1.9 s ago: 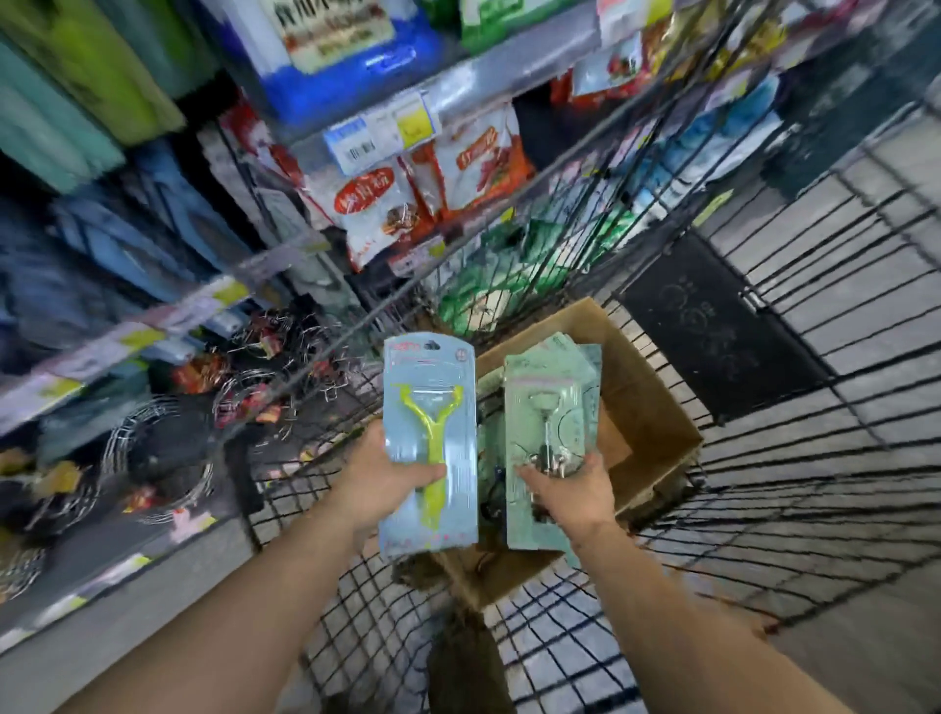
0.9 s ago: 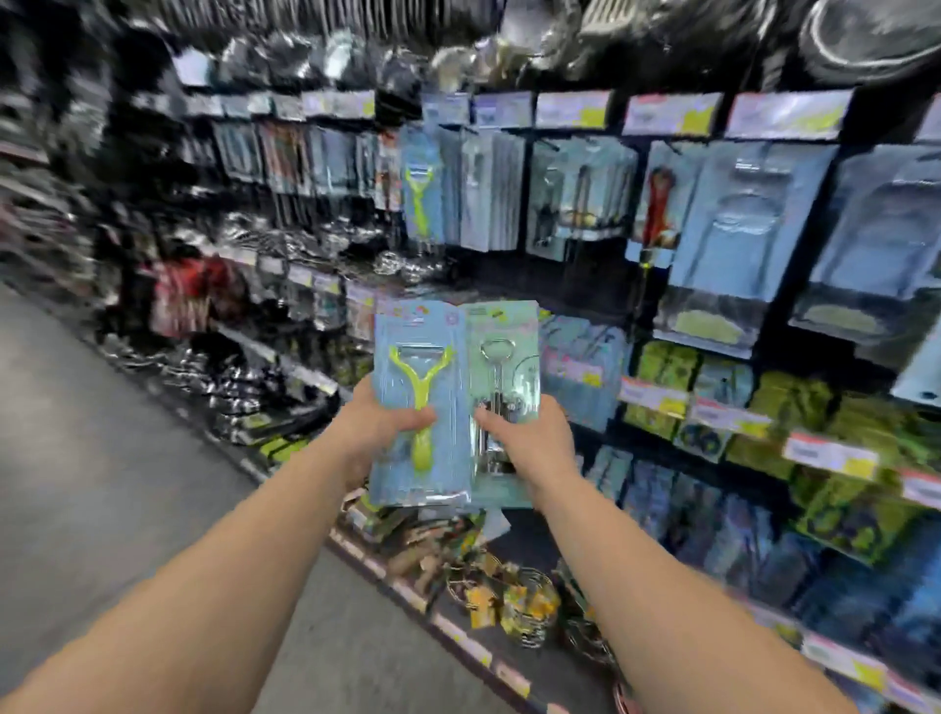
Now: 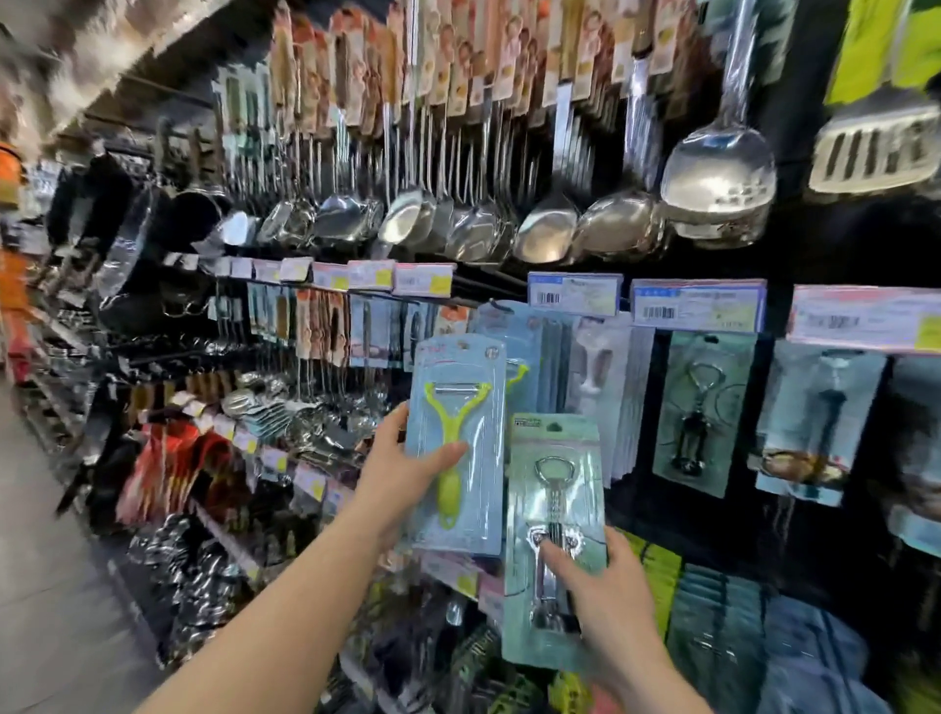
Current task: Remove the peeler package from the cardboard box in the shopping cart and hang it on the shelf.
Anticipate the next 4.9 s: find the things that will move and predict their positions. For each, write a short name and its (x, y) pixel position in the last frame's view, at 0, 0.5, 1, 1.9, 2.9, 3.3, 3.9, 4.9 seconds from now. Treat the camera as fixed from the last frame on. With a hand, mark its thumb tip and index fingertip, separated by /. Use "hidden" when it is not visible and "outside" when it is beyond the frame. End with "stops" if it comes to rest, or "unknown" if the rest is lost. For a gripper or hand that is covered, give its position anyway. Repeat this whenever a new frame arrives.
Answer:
green peeler in blue package: (456, 442) (486, 384) (498, 382) stops
corkscrew in green package: (554, 539) (572, 539) (591, 532) (706, 448) (694, 404) stops
left hand: (480, 436)/(420, 395) (474, 390)/(458, 348) (467, 383)/(430, 355) (662, 449)/(657, 417) (640, 506)/(620, 469) (843, 713)/(816, 629) unknown
right hand: (541, 537)/(594, 507) (527, 523)/(569, 514) (538, 506)/(604, 498) (670, 462)/(702, 443) (688, 486)/(755, 475) (900, 681)/outside unknown

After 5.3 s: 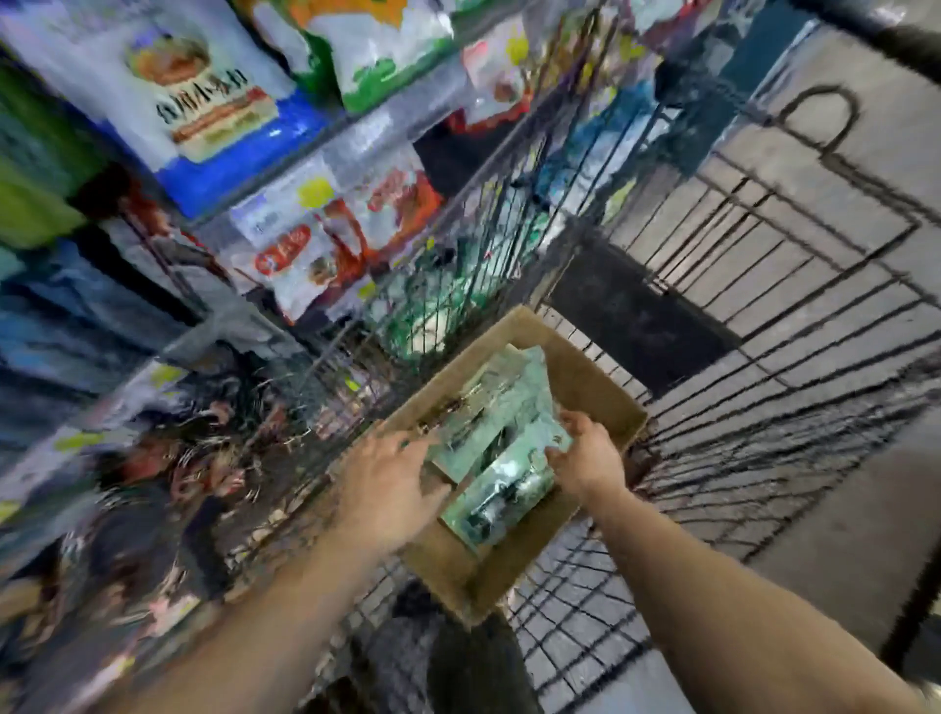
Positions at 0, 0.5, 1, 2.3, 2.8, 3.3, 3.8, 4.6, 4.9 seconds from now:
corkscrew in green package: (504, 486) (514, 482) (462, 457) outside hidden hidden hidden hidden hidden
corkscrew in green package: (478, 409) (478, 409) (503, 380) outside hidden hidden hidden hidden hidden
left hand: (453, 480)/(433, 430) (491, 479)/(470, 434) (465, 474)/(445, 457) outside unknown
right hand: (549, 453)/(564, 419) (538, 434)/(554, 436) (490, 383)/(494, 392) outside unknown

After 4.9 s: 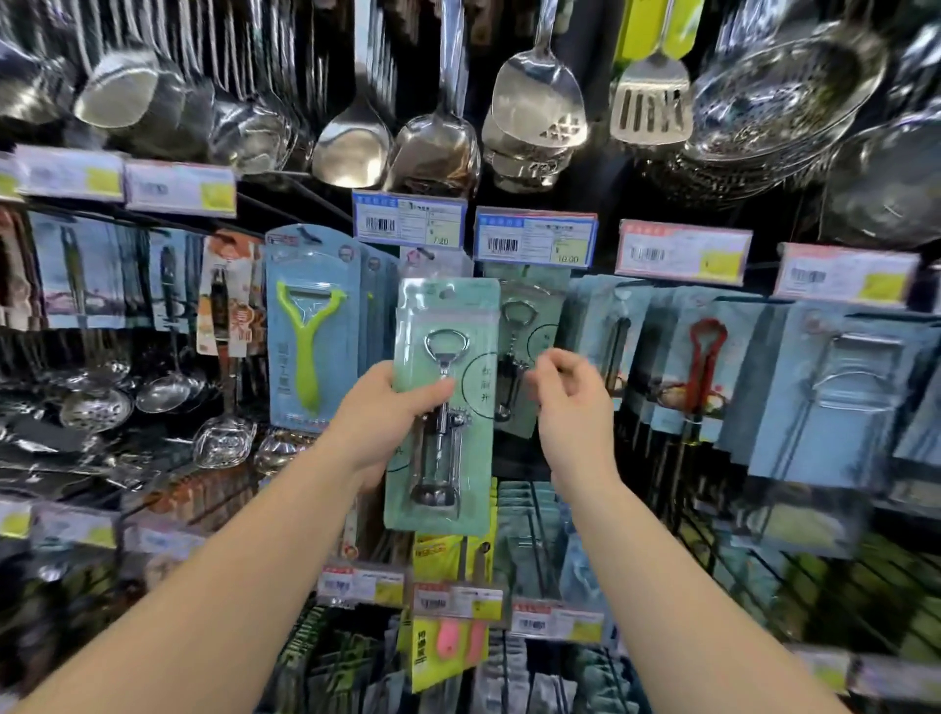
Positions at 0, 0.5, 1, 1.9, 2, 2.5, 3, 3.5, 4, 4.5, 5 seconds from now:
corkscrew in green package: (443, 405) (520, 374) (518, 380) (530, 356) stops
left hand: (453, 376)/(430, 381) (534, 341)/(508, 332) (538, 333)/(485, 322) outside/(927, 627) outside unknown
right hand: (539, 357)/(538, 350) (549, 371)/(550, 365) (555, 367)/(561, 354) outside outside unknown

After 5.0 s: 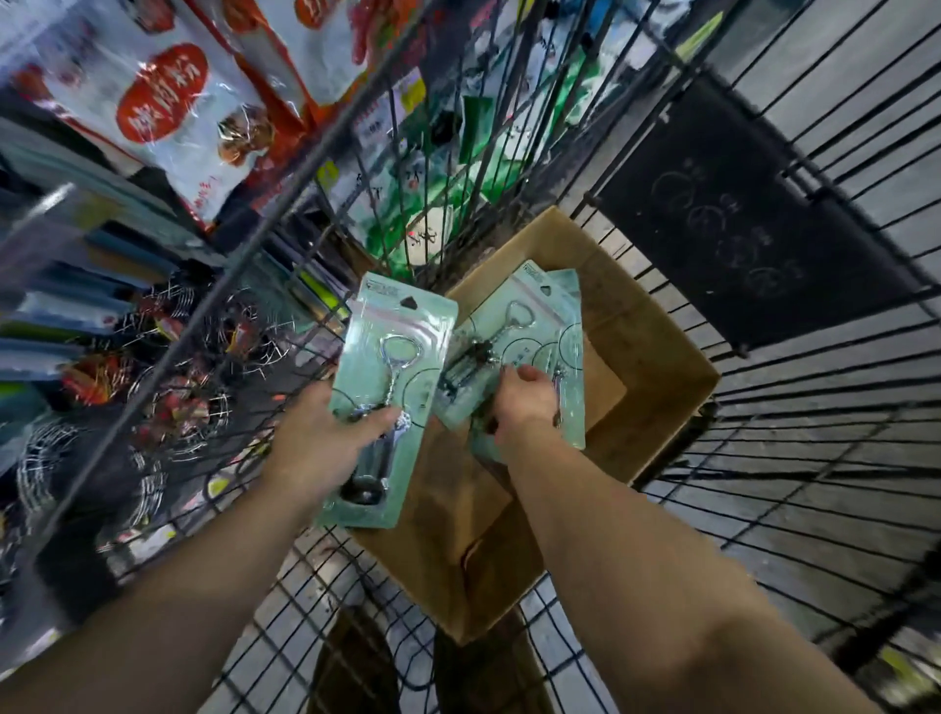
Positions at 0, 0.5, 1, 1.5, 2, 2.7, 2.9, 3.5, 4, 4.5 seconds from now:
corkscrew in green package: (385, 400) (380, 431) (204, 572) hidden hidden hidden hidden hidden hidden hidden
corkscrew in green package: (497, 342) (501, 357) (337, 582) hidden hidden hidden hidden hidden hidden hidden
left hand: (400, 406)/(367, 400) (397, 440)/(367, 433) (109, 663)/(93, 671) unknown
right hand: (506, 369)/(515, 368) (507, 370)/(513, 371) (367, 558)/(355, 593) unknown

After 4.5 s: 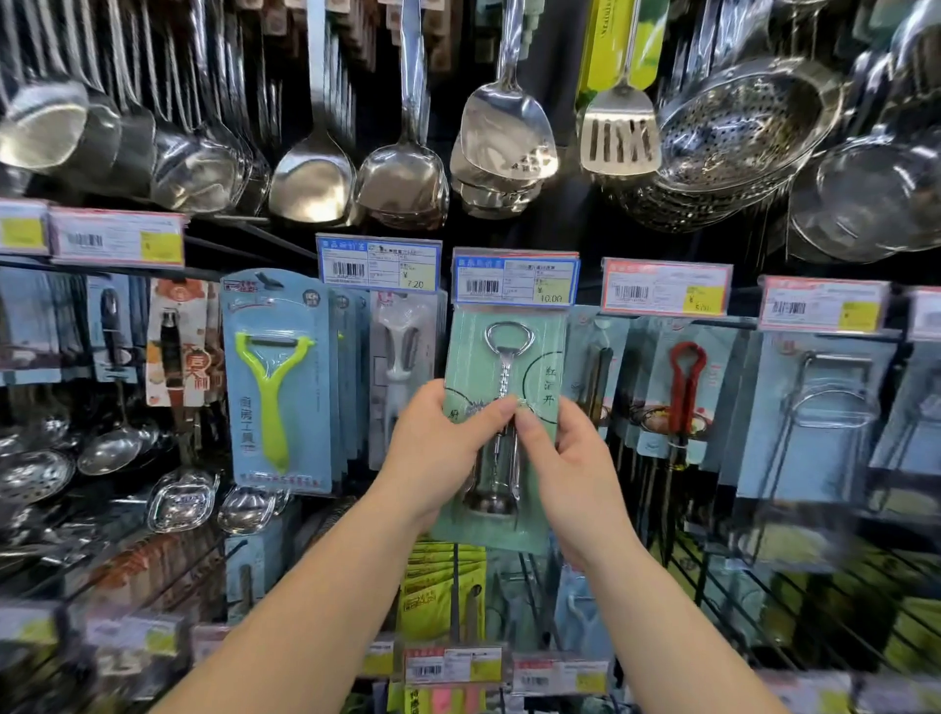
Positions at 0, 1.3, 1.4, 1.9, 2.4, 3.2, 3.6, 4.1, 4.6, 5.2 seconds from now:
corkscrew in green package: (498, 424) (499, 404) stops
left hand: (516, 397)/(491, 394) (493, 450)/(430, 422) (508, 474)/(447, 437) (632, 671)/(564, 557) outside unknown
right hand: (520, 412)/(510, 396) (541, 453)/(562, 430) (548, 472)/(566, 445) (663, 650)/(687, 575) outside unknown

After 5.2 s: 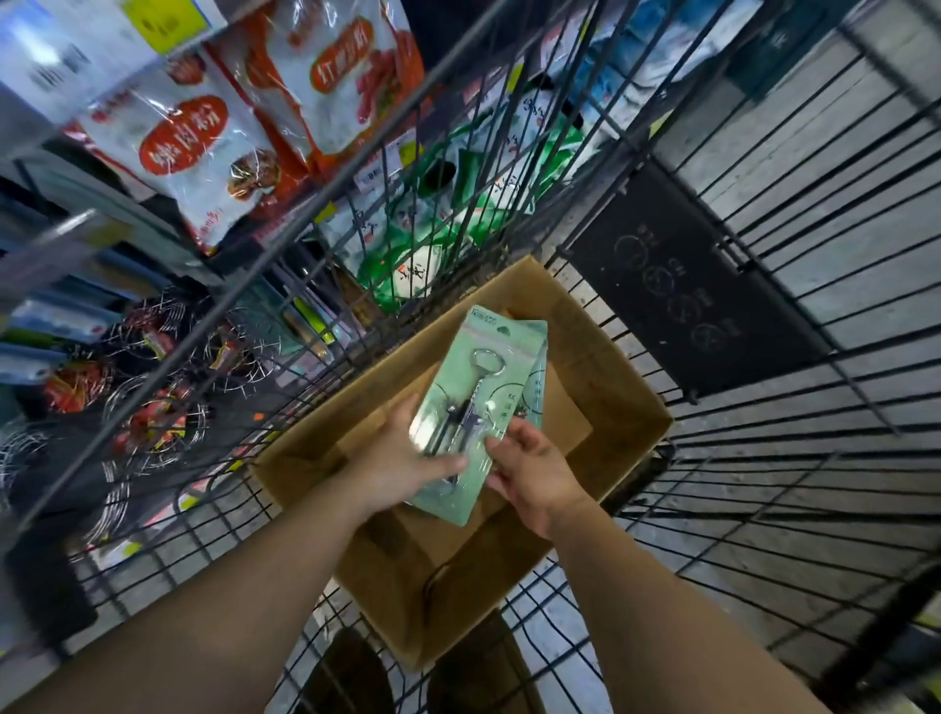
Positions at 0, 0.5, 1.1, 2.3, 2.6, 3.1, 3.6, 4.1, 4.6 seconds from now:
corkscrew in green package: (469, 415) (424, 436) (202, 545) hidden hidden hidden hidden hidden hidden
corkscrew in green package: (531, 380) (510, 407) (347, 547) hidden hidden hidden hidden hidden hidden
left hand: (468, 459)/(426, 393) (417, 492)/(386, 430) outside/(105, 615) unknown
right hand: (485, 443)/(482, 425) (508, 431)/(520, 431) (380, 592)/(371, 538) unknown

